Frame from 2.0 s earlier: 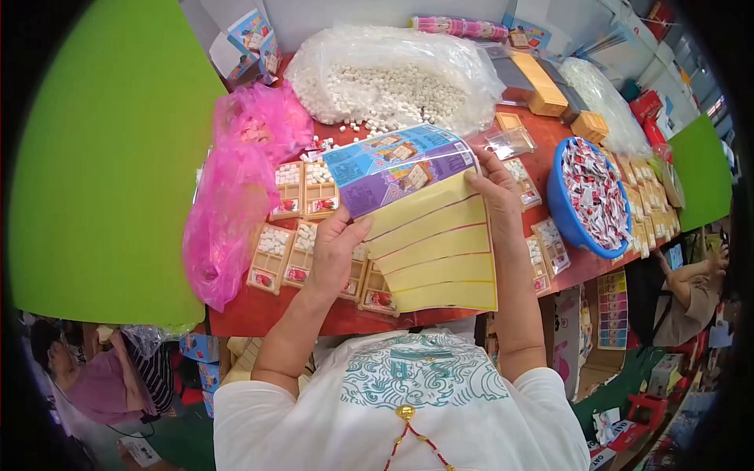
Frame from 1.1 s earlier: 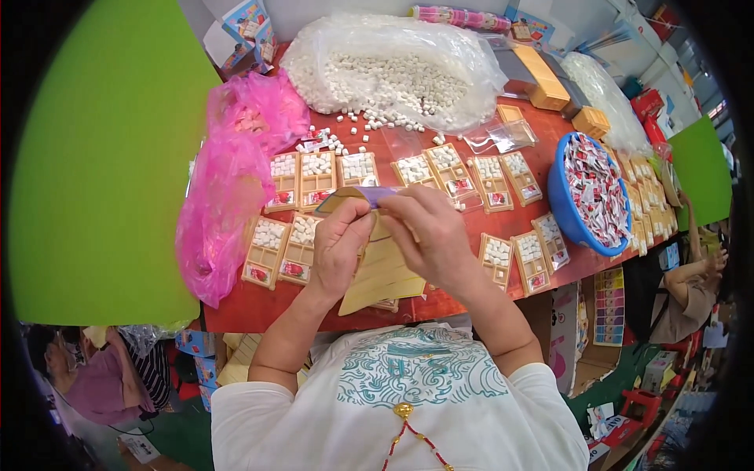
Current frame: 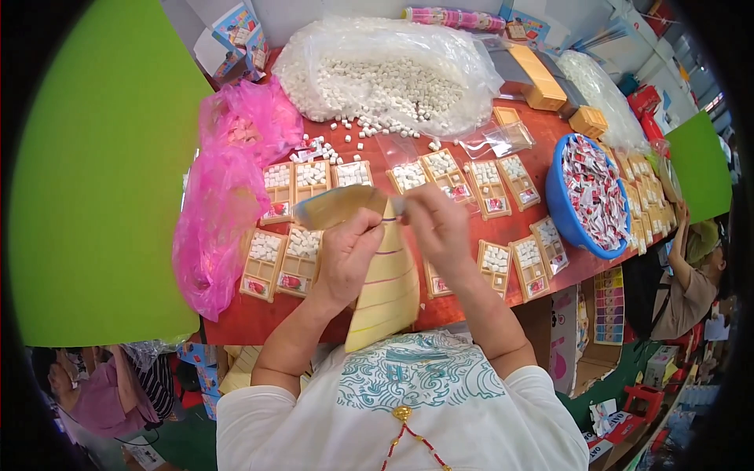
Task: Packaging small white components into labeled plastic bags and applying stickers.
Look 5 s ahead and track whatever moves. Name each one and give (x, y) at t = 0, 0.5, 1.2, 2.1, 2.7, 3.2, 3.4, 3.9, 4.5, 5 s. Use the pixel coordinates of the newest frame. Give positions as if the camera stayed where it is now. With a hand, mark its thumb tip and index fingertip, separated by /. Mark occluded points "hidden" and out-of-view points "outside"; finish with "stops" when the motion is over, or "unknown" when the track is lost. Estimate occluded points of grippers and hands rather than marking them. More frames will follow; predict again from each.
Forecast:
yellow sticker backing sheet: (379, 261) (354, 147) (314, 153) stops
purple label sticker: (397, 206) (544, 169) (391, 225) (454, 250) (444, 262) (429, 267) (417, 268) (411, 287) (433, 271) (446, 269)
tan tray of white pieces: (379, 296) (379, 296) (379, 296) (385, 283) (389, 280) (401, 286) (399, 288) (394, 293) (388, 269) (390, 259)
left hand: (376, 230)/(381, 230) (296, 106)/(299, 103) (387, 231)/(399, 218) (386, 325)/(388, 284) (398, 312)/(389, 274) (409, 322)/(404, 293) (404, 323)/(402, 300) (388, 337)/(393, 319) (398, 315)/(395, 286) (408, 261)/(402, 226)
right hand: (408, 204)/(406, 200) (575, 182)/(571, 170) (417, 245)/(416, 228) (466, 250)/(461, 244) (457, 256)/(450, 251) (438, 255)/(434, 257) (421, 261)/(421, 264) (413, 279)/(413, 281) (439, 267)/(438, 270) (457, 272)/(456, 272)

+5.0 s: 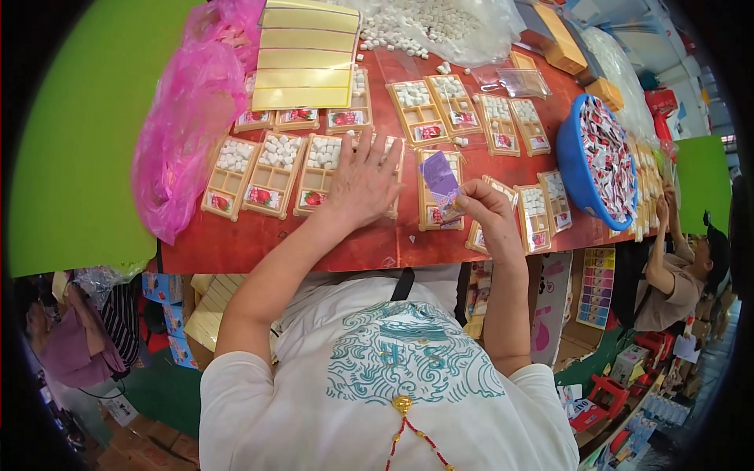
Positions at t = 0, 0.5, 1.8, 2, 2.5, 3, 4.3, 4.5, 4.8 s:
purple label sticker: (445, 194) (462, 231) (435, 235) (433, 232) (435, 227) (421, 241) (438, 246) (424, 235) (395, 227)
tan tray of white pieces: (379, 177) (390, 217) (388, 212) (385, 203) (388, 193) (387, 210) (393, 235) stops
left hand: (399, 185)/(397, 143) (405, 197)/(411, 165) (390, 272)/(396, 238) (391, 261)/(399, 226) (394, 191)/(391, 150) (391, 199)/(395, 169) (389, 274)/(396, 237) (387, 271)/(392, 243) (381, 272)/(385, 251)
right hand: (459, 199)/(457, 200) (479, 236)/(473, 233) (451, 239)/(447, 239) (449, 234)/(447, 236) (451, 231)/(447, 231) (436, 243)/(427, 242) (453, 236)/(447, 236) (436, 232)/(431, 231) (405, 223)/(407, 222)

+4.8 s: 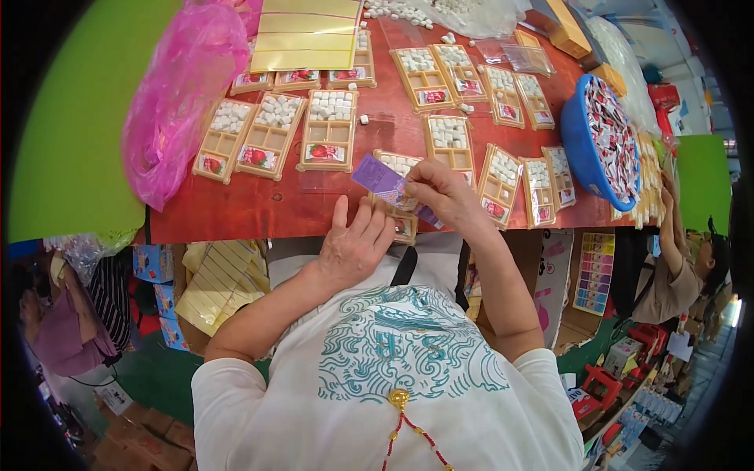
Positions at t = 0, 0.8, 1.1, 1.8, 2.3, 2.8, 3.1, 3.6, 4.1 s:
purple label sticker: (397, 191) (377, 201) (374, 201) (381, 202) (388, 206) (393, 209) (393, 214) (390, 223) (395, 235)
tan tray of white pieces: (395, 198) (395, 195) (394, 195) (395, 194) (394, 197) (394, 200) (395, 203) (394, 213) (395, 225)
left hand: (380, 240)/(386, 217) (382, 243)/(383, 225) (382, 243)/(384, 223) (382, 240)/(384, 220) (380, 242)/(384, 222) (379, 245)/(383, 224) (379, 249)/(385, 229) (372, 253)/(379, 236) (358, 225)/(359, 181)
right hand: (408, 186)/(410, 186) (390, 197)/(393, 189) (389, 195)/(391, 189) (407, 220)/(401, 207) (391, 164)/(404, 154) (385, 161)/(401, 158) (392, 172)/(398, 167) (398, 183)/(395, 176) (400, 194)/(397, 186)

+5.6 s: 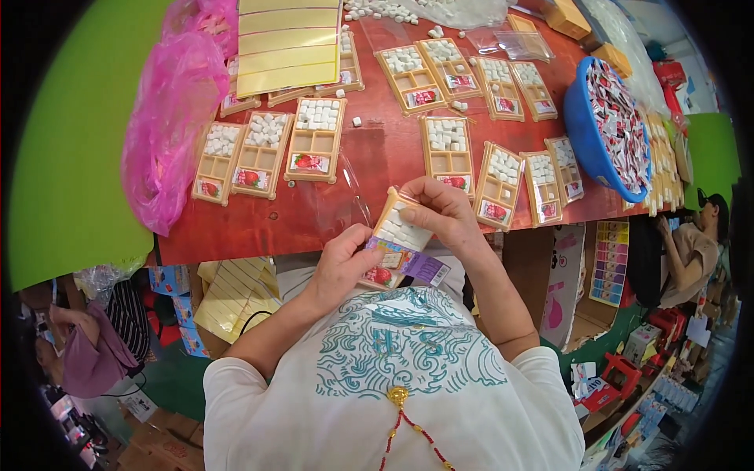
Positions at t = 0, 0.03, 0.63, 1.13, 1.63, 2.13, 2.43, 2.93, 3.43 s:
purple label sticker: (401, 259) (398, 258) (392, 244) (387, 274) (377, 269) (378, 264) (379, 250) (396, 211) (409, 209)
tan tray of white pieces: (395, 240) (393, 238) (352, 220) (357, 291) (355, 284) (349, 267) (351, 256) (390, 196) (404, 194)
left hand: (378, 251)/(381, 245) (375, 249)/(380, 243) (336, 241)/(350, 216) (368, 282)/(373, 268) (384, 276)/(370, 265) (383, 259)/(365, 246) (381, 252)/(366, 235) (383, 214)/(396, 191) (395, 207)/(405, 185)
right hand: (405, 212)/(399, 197) (405, 209)/(398, 193) (415, 236)/(418, 230) (392, 270)/(395, 260) (381, 267)/(384, 257) (383, 243)/(387, 222) (387, 273)/(387, 242) (406, 219)/(395, 198) (408, 216)/(398, 199)

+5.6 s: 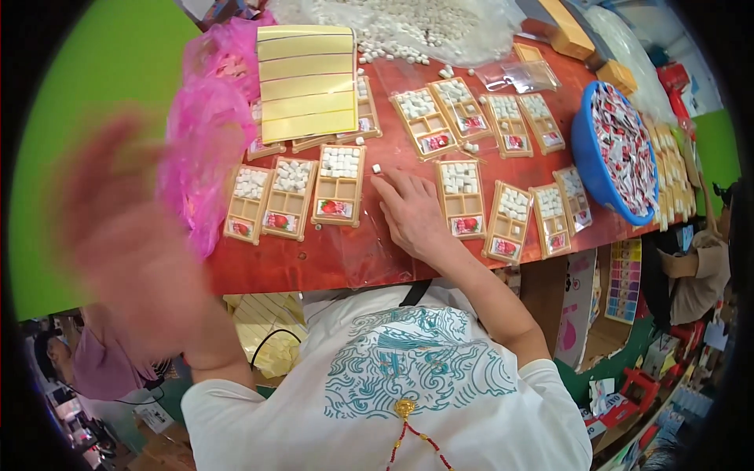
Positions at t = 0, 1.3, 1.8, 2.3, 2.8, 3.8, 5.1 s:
tan tray of white pieces: (339, 185) (339, 185) (339, 185) (339, 185) (339, 185) (378, 210) (385, 218)
clear plastic lid: (371, 251) (372, 257) (374, 243) (377, 234) (388, 215) (455, 201) (390, 220)
left hand: (110, 231)/(107, 132) (345, 230)/(347, 209) (337, 218)/(340, 196) (328, 199)/(335, 179) (369, 228)/(381, 240) (379, 229)/(380, 210) (367, 242)/(365, 212)
right hand: (388, 206)/(378, 180) (377, 214)/(371, 203) (395, 240)/(387, 243) (395, 214)/(391, 216) (411, 210)/(405, 209) (465, 205)/(461, 199) (412, 211)/(410, 193)

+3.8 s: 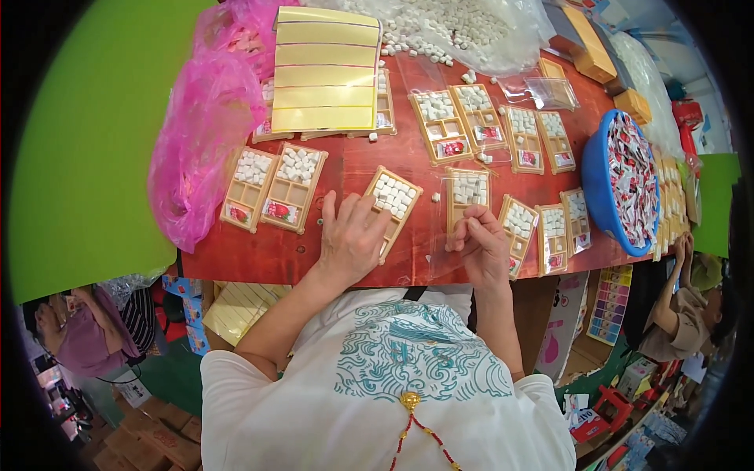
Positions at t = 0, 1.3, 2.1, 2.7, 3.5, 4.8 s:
yellow sticker backing sheet: (326, 71) (326, 71) (326, 71) (326, 71) (331, 79) (349, 132)
tan tray of white pieces: (383, 212) (390, 222) (394, 223) (394, 216) stops
clear plastic lid: (463, 212) (395, 225) (394, 223) (395, 216) stops
left hand: (381, 231)/(385, 212) (369, 245)/(370, 215) (378, 235)/(383, 209) (389, 245)/(391, 216) (291, 17)/(294, 20) (336, 110)/(348, 107)
right hand: (473, 219)/(469, 212) (418, 218)/(417, 198) (409, 229)/(427, 194) (378, 239)/(398, 191) (364, 239)/(373, 194) (355, 112)/(359, 97)

